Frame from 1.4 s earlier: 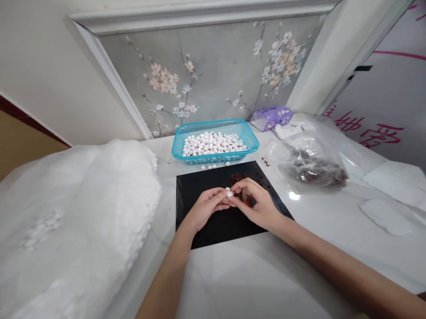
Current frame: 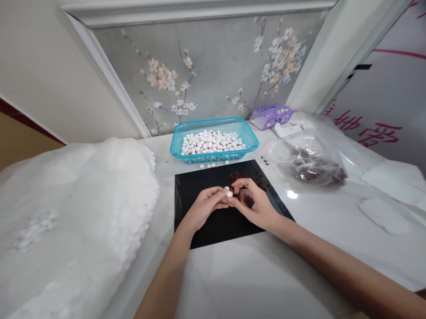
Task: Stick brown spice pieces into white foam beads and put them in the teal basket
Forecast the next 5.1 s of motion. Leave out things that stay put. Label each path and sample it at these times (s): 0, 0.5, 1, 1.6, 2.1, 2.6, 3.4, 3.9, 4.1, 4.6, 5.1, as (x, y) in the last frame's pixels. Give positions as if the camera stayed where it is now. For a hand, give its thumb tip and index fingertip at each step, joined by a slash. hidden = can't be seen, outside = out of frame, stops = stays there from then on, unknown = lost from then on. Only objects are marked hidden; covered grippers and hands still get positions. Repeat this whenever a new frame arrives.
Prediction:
white foam bead: (226, 188) (226, 190) (227, 190) (219, 183) (222, 187) (222, 188) (223, 190) (224, 192) (223, 193) (224, 190) (223, 189)
left hand: (228, 190)/(231, 197) (226, 188)/(228, 189) (229, 192)/(227, 192) (219, 184)/(218, 181) (225, 190)/(222, 187) (224, 191)/(223, 189) (224, 192)/(223, 189) (225, 194)/(224, 191) (226, 195)/(225, 191) (225, 193)/(224, 189) (224, 193)/(223, 188)
right hand: (231, 199)/(232, 190) (242, 149)/(241, 144) (245, 197)/(237, 197) (239, 194)/(234, 194) (230, 185)/(225, 185) (229, 193)/(222, 185) (226, 194)/(223, 189) (225, 195)/(231, 196) (226, 196)/(233, 198) (224, 195)/(227, 186) (225, 192)/(225, 189)

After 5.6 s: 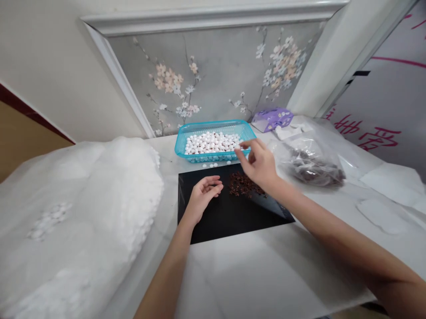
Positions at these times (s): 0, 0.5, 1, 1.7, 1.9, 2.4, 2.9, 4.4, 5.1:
white foam bead: (229, 162) (228, 164) (222, 173) (220, 180) (220, 181) (221, 183) (223, 183) (229, 188) (228, 193)
left hand: (223, 186)/(221, 179) (223, 188)/(222, 181) (217, 181)/(216, 174) (220, 181)/(220, 179) (221, 182)/(220, 180) (224, 184)/(222, 181) (223, 183)/(223, 183) (232, 193)/(231, 190) (232, 199)/(231, 195)
right hand: (237, 151)/(238, 150) (231, 161)/(238, 166) (224, 175)/(225, 174) (236, 191)/(231, 190) (237, 189)/(234, 191) (234, 187)/(229, 184) (235, 187)/(229, 185) (236, 188)/(231, 188) (236, 195)/(229, 191)

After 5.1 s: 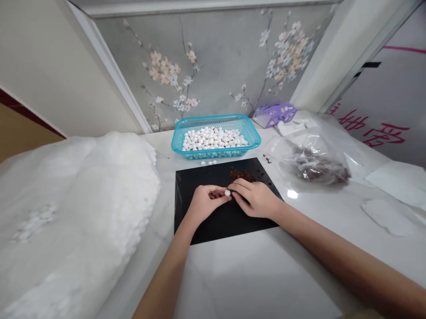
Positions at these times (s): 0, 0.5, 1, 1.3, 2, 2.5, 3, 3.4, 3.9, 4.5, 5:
left hand: (232, 198)/(231, 194) (233, 201)/(230, 198) (232, 200)/(229, 193) (231, 197)/(225, 192) (230, 196)/(226, 195) (231, 195)/(224, 189) (230, 196)/(226, 194) (230, 196)/(225, 193) (230, 197)/(226, 195) (227, 189)/(228, 191) (227, 192)/(229, 191)

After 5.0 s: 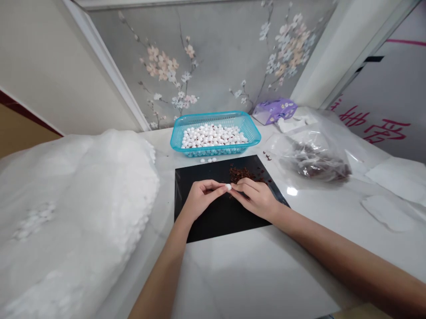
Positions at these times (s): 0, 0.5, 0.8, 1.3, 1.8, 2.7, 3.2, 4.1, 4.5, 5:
white foam bead: (228, 187) (228, 185) (228, 185) (227, 178) hidden hidden hidden hidden hidden hidden
white foam bead: (210, 160) (210, 160) (210, 160) (210, 160) (210, 160) (217, 177) (218, 179) stops
left hand: (227, 190)/(228, 189) (225, 185)/(230, 185) (227, 186)/(231, 187) (220, 179)/(229, 186) (219, 179)/(226, 186) (218, 178)/(218, 177) (220, 179)/(219, 178) (221, 181)/(221, 178) stops
right hand: (234, 190)/(233, 192) (230, 189)/(228, 182) (230, 189)/(228, 182) (232, 181)/(228, 176) (219, 156)/(216, 154) (238, 184)/(232, 179) (250, 200)/(252, 201) (227, 173)/(227, 178) (225, 177)/(225, 181) (224, 178)/(225, 182)

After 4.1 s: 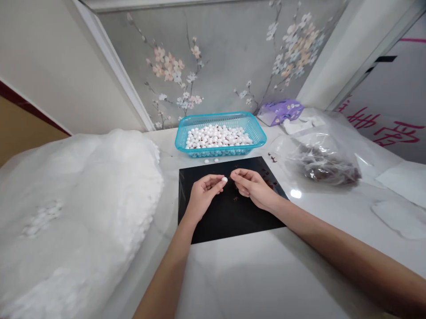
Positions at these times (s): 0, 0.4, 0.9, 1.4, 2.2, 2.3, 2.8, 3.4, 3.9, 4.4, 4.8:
white foam bead: (216, 159) (216, 159) (216, 159) (216, 159) (216, 159) (216, 159) (216, 159) (216, 159) (216, 161) (218, 175) (219, 177)
left hand: (226, 182)/(226, 179) (226, 184)/(225, 181) (226, 184)/(225, 182) (227, 186)/(226, 183) (227, 183)/(227, 187) (227, 184)/(227, 187) (226, 182)/(227, 187) (214, 173)/(226, 186) (216, 175)/(227, 188) (218, 176)/(218, 174) (221, 177)/(221, 176)
right hand: (232, 174)/(232, 179) (230, 178)/(230, 182) (229, 179)/(231, 183) (229, 181)/(235, 184) (228, 188)/(231, 185) (227, 188)/(233, 188) (227, 188)/(231, 179) (238, 150)/(237, 145) (217, 162)/(219, 163) (220, 178)/(218, 174) (242, 183)/(235, 182)

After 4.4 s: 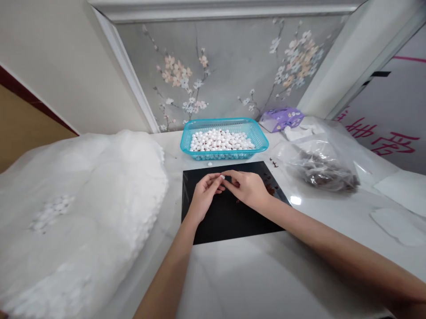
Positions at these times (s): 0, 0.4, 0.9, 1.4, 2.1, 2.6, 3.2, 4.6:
white foam bead: (222, 176) (223, 179) (225, 180) (225, 181) (225, 181) (227, 182) (234, 189) (233, 189)
left hand: (222, 177)/(221, 176) (225, 179)/(224, 178) (226, 181)/(226, 180) (226, 181)/(225, 180) (227, 182)/(226, 180) (228, 183)/(226, 181) (235, 192)/(235, 188) (234, 192)/(235, 188)
right hand: (224, 180)/(221, 176) (245, 186)/(238, 185) (241, 182)/(239, 183) (239, 182)/(241, 185) (238, 184)/(237, 181) (239, 184)/(237, 182) (239, 185)/(237, 187) (235, 193)/(234, 191)

